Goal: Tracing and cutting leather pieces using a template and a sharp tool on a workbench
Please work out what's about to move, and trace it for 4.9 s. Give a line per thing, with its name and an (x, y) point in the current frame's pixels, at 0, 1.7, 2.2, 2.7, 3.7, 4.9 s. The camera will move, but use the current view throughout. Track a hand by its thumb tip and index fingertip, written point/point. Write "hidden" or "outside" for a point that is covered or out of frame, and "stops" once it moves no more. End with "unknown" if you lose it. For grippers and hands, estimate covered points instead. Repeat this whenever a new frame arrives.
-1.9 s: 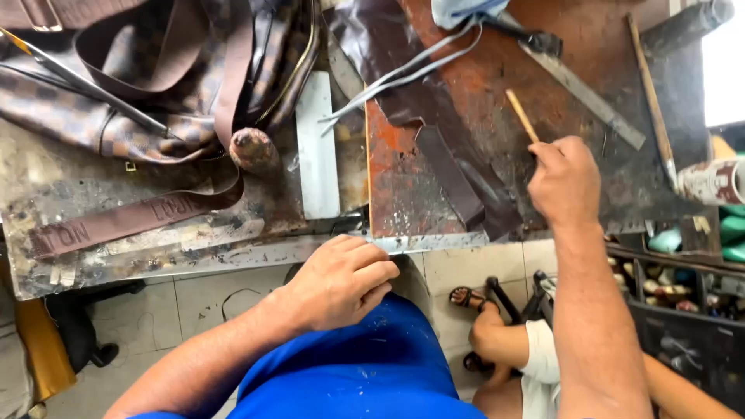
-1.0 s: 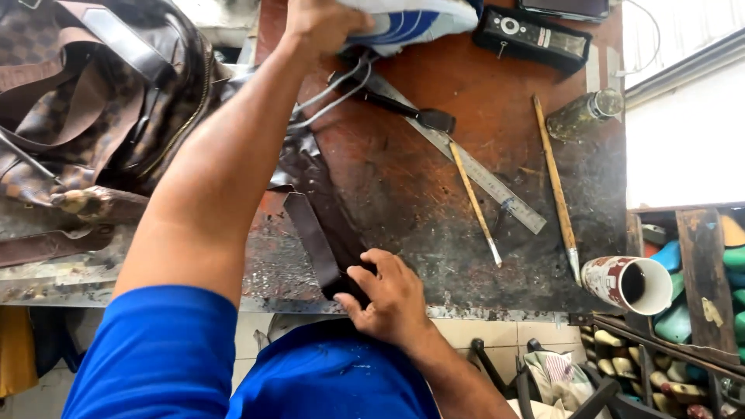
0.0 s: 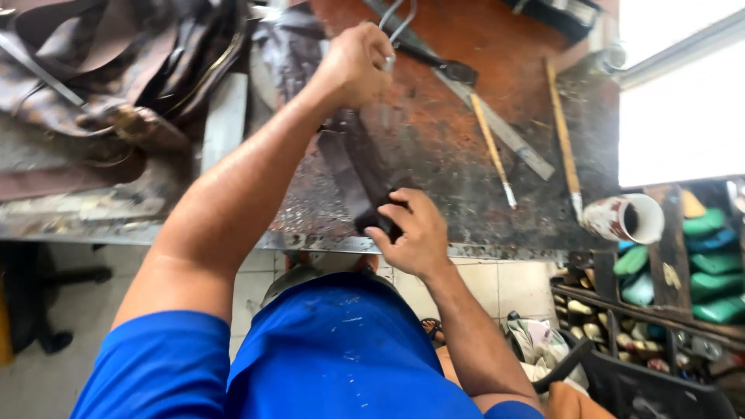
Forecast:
brown leather piece with tan back: (355, 140) (332, 125) (335, 119) (348, 154) (342, 140) (357, 137)
dark pointed leather template strip: (346, 177) (325, 163) (329, 160) (330, 120) (308, 92) (325, 132)
right hand: (367, 225)/(383, 210) (328, 216)/(338, 194) (349, 210)/(344, 188) (358, 152)/(360, 134) (377, 210)/(384, 183) (356, 187)/(352, 172)

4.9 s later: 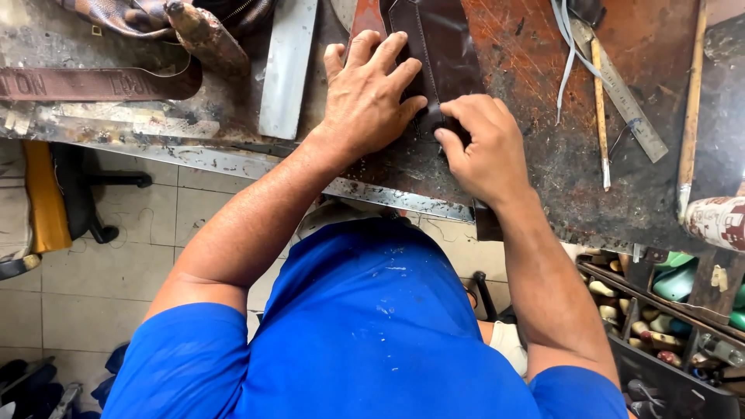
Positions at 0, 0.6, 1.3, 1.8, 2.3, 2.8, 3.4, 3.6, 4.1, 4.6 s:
brown leather piece with tan back: (454, 70) (453, 65) (457, 84) (464, 91) (450, 85) (436, 79) (428, 93) stops
dark pointed leather template strip: (414, 58) (402, 48) (415, 74) (412, 86) (408, 109) (395, 172) (413, 111) (411, 116) (410, 116) (401, 125)
left hand: (422, 104)/(412, 71) (422, 107)/(411, 63) (405, 36)/outside unknown
right hand: (443, 132)/(443, 114) (437, 125)/(435, 111) (451, 106)/(472, 61) (508, 27)/(499, 27) outside (460, 160)/(460, 142) (427, 152)/(431, 132) (430, 152)/(428, 135) (436, 156)/(428, 141) (437, 165)/(440, 150)

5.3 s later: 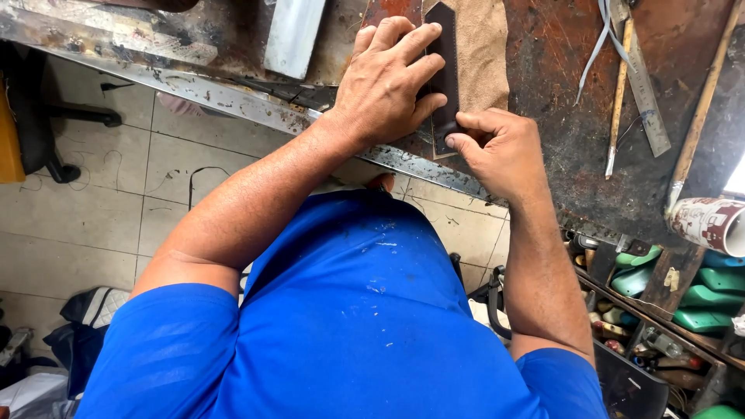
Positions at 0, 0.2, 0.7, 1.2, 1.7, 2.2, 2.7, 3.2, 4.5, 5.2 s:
left hand: (441, 104)/(436, 67) (442, 105)/(436, 66) (443, 118)/(438, 65) (444, 117)/(437, 63) (440, 122)/(434, 66) (436, 130)/(434, 66) (443, 128)/(438, 53) (441, 62)/(447, 12) (331, 206)/(353, 194) (68, 160)/(70, 144)
right hand: (451, 139)/(448, 123) (450, 138)/(450, 120) (455, 136)/(453, 124) (456, 135)/(454, 123) (451, 140)/(450, 127) (435, 182)/(457, 130) (428, 192)/(456, 128) (298, 127)/(267, 92) (116, 208)/(107, 192) outside

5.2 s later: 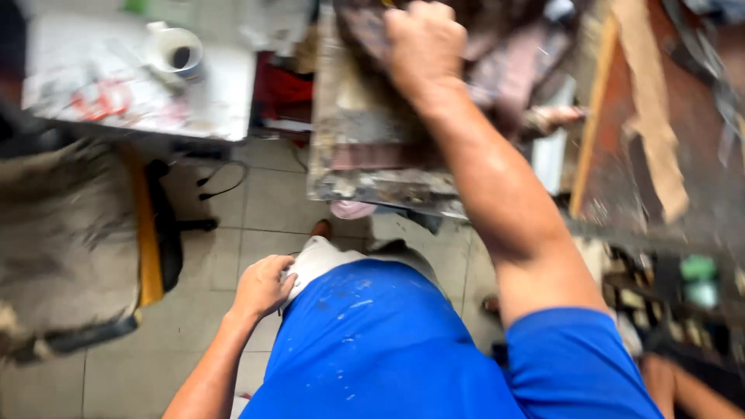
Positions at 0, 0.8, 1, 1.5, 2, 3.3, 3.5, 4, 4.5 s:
dark pointed leather template strip: (643, 177) (643, 177) (643, 177) (667, 188) (665, 175) (663, 187) (662, 190) (652, 186) (651, 186)
metal knife with yellow-red tip: (402, 14) outside outside (733, 253) (724, 257) (722, 263) (727, 264) outside (742, 257)
left hand: (294, 277)/(292, 263) (490, 279)/(492, 270) (663, 235)/(653, 237) (644, 191)/(642, 175) (644, 204)/(644, 173) (640, 207)/(634, 176) stops
right hand: (398, 37)/(398, 32) (721, 332)/outside (732, 278)/(744, 281) (660, 223)/(668, 228) (657, 228)/(663, 233) (663, 238)/(664, 243) (669, 240)/(670, 242) (679, 234)/(692, 234) (673, 230)/(681, 232)

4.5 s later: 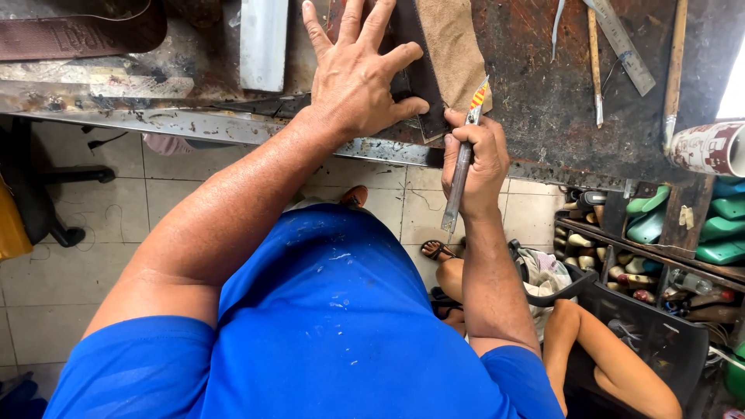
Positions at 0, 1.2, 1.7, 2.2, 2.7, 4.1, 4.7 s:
dark pointed leather template strip: (421, 72) (422, 67) (418, 64) (420, 67) (420, 66) (412, 53) (412, 53)
metal knife with yellow-red tip: (464, 157) (453, 166) (453, 160) (450, 165) (449, 163) (475, 133) (457, 146)
left hand: (423, 109)/(414, 58) (391, 66)/(408, 4) (404, 67)/outside (403, 66)/(401, 37) (401, 67)/(401, 38) (441, 125)/(405, 28) (434, 121)/(407, 29)
right hand: (452, 134)/(454, 135) (451, 143)/(446, 138) (424, 135)/(445, 132) (429, 140)/(441, 143) (429, 142)/(441, 142) (427, 105)/(427, 102) (419, 115)/(415, 106)

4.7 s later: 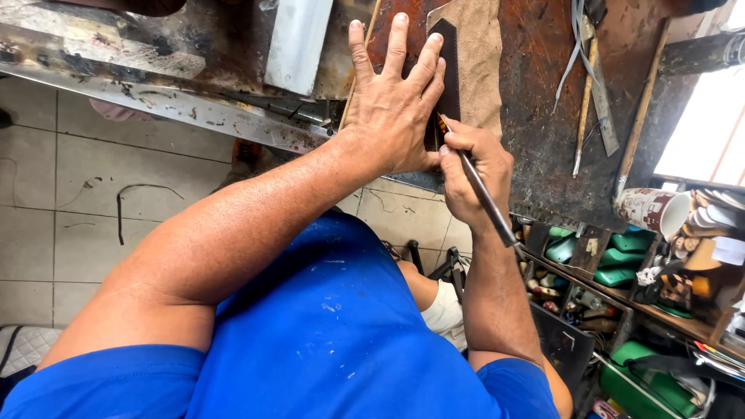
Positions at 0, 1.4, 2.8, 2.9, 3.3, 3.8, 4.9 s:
metal knife with yellow-red tip: (478, 186) (474, 229) (487, 183) (486, 183) (477, 182) (472, 201) (485, 242)
left hand: (452, 154)/(443, 59) (451, 138)/(439, 67) (454, 155)/(440, 62) (454, 157)/(442, 61) (452, 153)/(442, 61) (452, 159)/(444, 59) (449, 141)/(440, 63)
right hand: (446, 149)/(445, 141) (449, 189)/(450, 189) (450, 146)/(446, 138) (447, 145)/(445, 136) (447, 146)/(447, 139) (445, 159)/(448, 159) (456, 207)/(461, 214)

